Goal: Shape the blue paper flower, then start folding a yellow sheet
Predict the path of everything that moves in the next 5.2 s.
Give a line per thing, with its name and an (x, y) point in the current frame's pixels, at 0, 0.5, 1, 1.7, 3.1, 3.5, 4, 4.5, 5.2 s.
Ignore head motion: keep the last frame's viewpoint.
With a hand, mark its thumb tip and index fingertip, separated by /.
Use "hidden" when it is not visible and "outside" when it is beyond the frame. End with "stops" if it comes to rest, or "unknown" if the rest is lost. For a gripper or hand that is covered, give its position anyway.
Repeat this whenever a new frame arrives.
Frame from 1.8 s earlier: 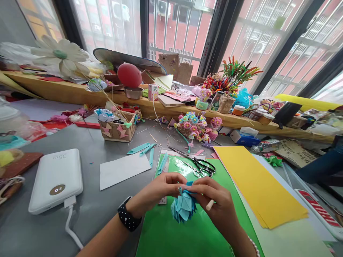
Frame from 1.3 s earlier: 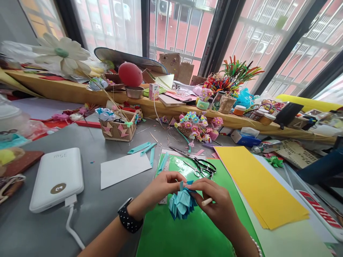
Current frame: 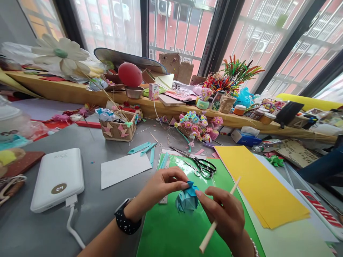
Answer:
blue paper flower: (187, 198) (187, 172) (196, 170) (185, 176) (182, 179) (185, 180) (194, 172) (193, 172) (196, 172)
wooden stick: (220, 215) (211, 190) (218, 195) (213, 199) (207, 202) (208, 199) (216, 195) (207, 191) (212, 189)
left hand: (191, 186)/(188, 188) (180, 183)/(194, 182) (188, 192)/(197, 186) (184, 168)/(187, 164) (186, 170)/(185, 174) (185, 167)/(188, 176) (194, 184)/(187, 184) (193, 184)/(186, 181) (193, 182)/(186, 171)
right hand: (203, 196)/(194, 195) (202, 180)/(199, 184) (204, 182)/(202, 186) (193, 191)/(189, 190) (188, 193)/(186, 196) (190, 190)/(188, 194) (200, 183)/(197, 187) (194, 185)/(196, 185) (201, 181)/(200, 187)

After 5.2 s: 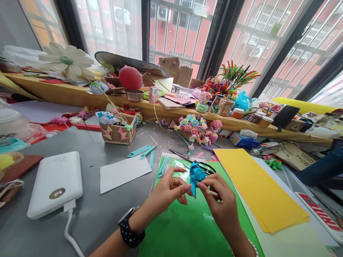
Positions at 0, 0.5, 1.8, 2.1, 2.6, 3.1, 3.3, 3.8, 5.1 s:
blue paper flower: (197, 176) (194, 182) (190, 195) (189, 191) (191, 185) (193, 185) (192, 185) (193, 187) (190, 179)
wooden stick: (213, 193) (217, 202) (212, 195) (212, 192) (218, 194) (218, 194) (218, 194) (218, 192) (215, 193)
left hand: (193, 185)/(187, 175) (195, 193)/(194, 169) (197, 197)/(198, 192) (196, 206)/(194, 179) (197, 197)/(193, 177) (201, 203)/(196, 176) (200, 201)/(196, 176) (201, 204)/(199, 177) (195, 190)/(192, 173)
right hand: (201, 185)/(200, 191) (203, 189)/(200, 195) (200, 192)/(191, 184) (201, 189)/(193, 184) (202, 185)/(196, 179) (203, 182)/(198, 179) (204, 184)/(196, 176) (204, 185)/(196, 178) (204, 186)/(196, 174)

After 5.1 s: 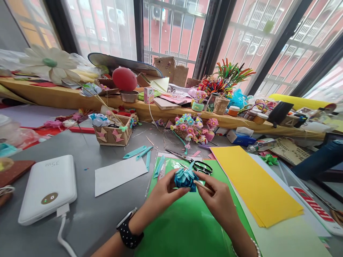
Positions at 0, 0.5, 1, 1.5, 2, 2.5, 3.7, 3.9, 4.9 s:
blue paper flower: (185, 178) (184, 177) (184, 187) (176, 175) (175, 178) (177, 183) (178, 187) (181, 178) (182, 179)
wooden stick: (210, 191) (215, 193) (216, 197) (208, 186) (203, 192) (204, 194) (204, 196) (209, 192) (215, 195)
left hand: (189, 189)/(187, 172) (187, 192)/(183, 163) (186, 203)/(191, 173) (182, 183)/(179, 164) (184, 190)/(181, 167) (184, 201)/(185, 173) (185, 200)/(180, 172) (184, 196)/(180, 166) (179, 183)/(183, 188)
right hand: (199, 184)/(191, 173) (197, 186)/(194, 180) (192, 193)/(195, 197) (204, 182)/(196, 186) (192, 191)/(191, 195) (188, 193)/(185, 192) (184, 192)/(186, 197) (188, 187)/(187, 191) (188, 188)/(183, 187)

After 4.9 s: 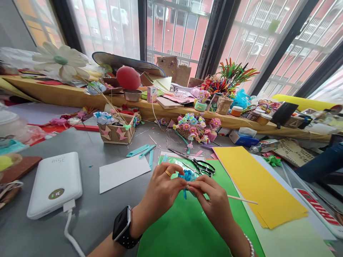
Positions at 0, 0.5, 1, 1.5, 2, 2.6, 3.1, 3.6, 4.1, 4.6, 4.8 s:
blue paper flower: (186, 178) (188, 176) (188, 178) (187, 175) (186, 177) (183, 179) (184, 180) (184, 182) (183, 182) stops
wooden stick: (219, 195) (219, 193) (217, 198) (216, 196) (210, 193) (207, 191) (209, 192) (210, 194) (207, 201) stops
left hand: (182, 182)/(186, 187) (183, 183)/(186, 186) (182, 182)/(187, 188) (183, 182)/(188, 185) (177, 166)/(180, 160) (181, 170)/(188, 166) (182, 172)/(190, 170) (183, 174)/(191, 170) (181, 171)/(189, 170) (189, 181)/(190, 175) (189, 182)/(189, 176)
right hand: (192, 187)/(187, 186) (192, 187)/(188, 187) (190, 186)/(190, 191) (191, 185)/(188, 190) (192, 188)/(190, 193) (190, 192)/(188, 193) (190, 193)/(189, 194) (189, 197)/(188, 198) (181, 205)/(187, 197) (188, 198)/(186, 198) (188, 197)/(185, 198)

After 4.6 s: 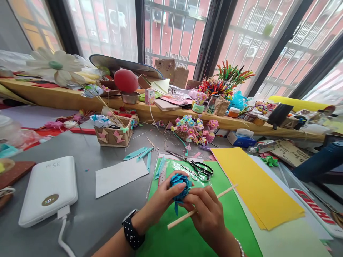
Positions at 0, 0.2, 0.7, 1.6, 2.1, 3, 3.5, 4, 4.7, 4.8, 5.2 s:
blue paper flower: (180, 187) (180, 188) (179, 188) (177, 187) (166, 183) (182, 175) (183, 177) (185, 201) (186, 214) (186, 216) (184, 212)
wooden stick: (203, 206) (204, 205) (205, 206) (202, 207) (198, 206) (211, 202) (208, 205) (209, 201) (210, 208) (211, 208) (211, 205)
left hand: (187, 184)/(188, 177) (187, 185)/(187, 179) (187, 186)/(188, 182) (177, 170)/(184, 172) (168, 168)/(170, 170) (185, 184)/(185, 171) (184, 188)/(188, 187) (184, 192)/(186, 194) (188, 201)/(185, 201) stops
right hand: (185, 201)/(183, 201) (186, 201)/(183, 201) (188, 198)/(186, 200) (184, 197)/(182, 199) (177, 202)/(176, 195) (196, 185)/(193, 185) (195, 187)/(195, 196) (193, 193)/(185, 187) (189, 198)/(190, 199) stops

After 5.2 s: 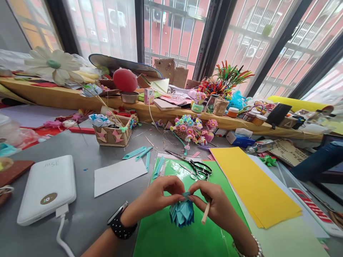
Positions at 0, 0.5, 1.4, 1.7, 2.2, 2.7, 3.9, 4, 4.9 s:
blue paper flower: (182, 211) (180, 208) (181, 203) (182, 203) (182, 206) (183, 203) (179, 193) (180, 192) (182, 189)
left hand: (187, 200)/(184, 199) (183, 196)/(182, 198) (179, 189)/(180, 194) (180, 189)/(179, 193) (181, 194)/(181, 195) (180, 190)/(181, 195) (186, 202)/(188, 187) (187, 204)/(188, 185) (184, 203)/(188, 183)
right hand: (188, 197)/(189, 199) (187, 193)/(187, 196) (191, 192)/(185, 189) (191, 191)/(185, 189) (189, 193)/(186, 193) (191, 190)/(188, 192) (192, 187)/(188, 188) (193, 186)/(188, 187) (194, 187)/(188, 182)

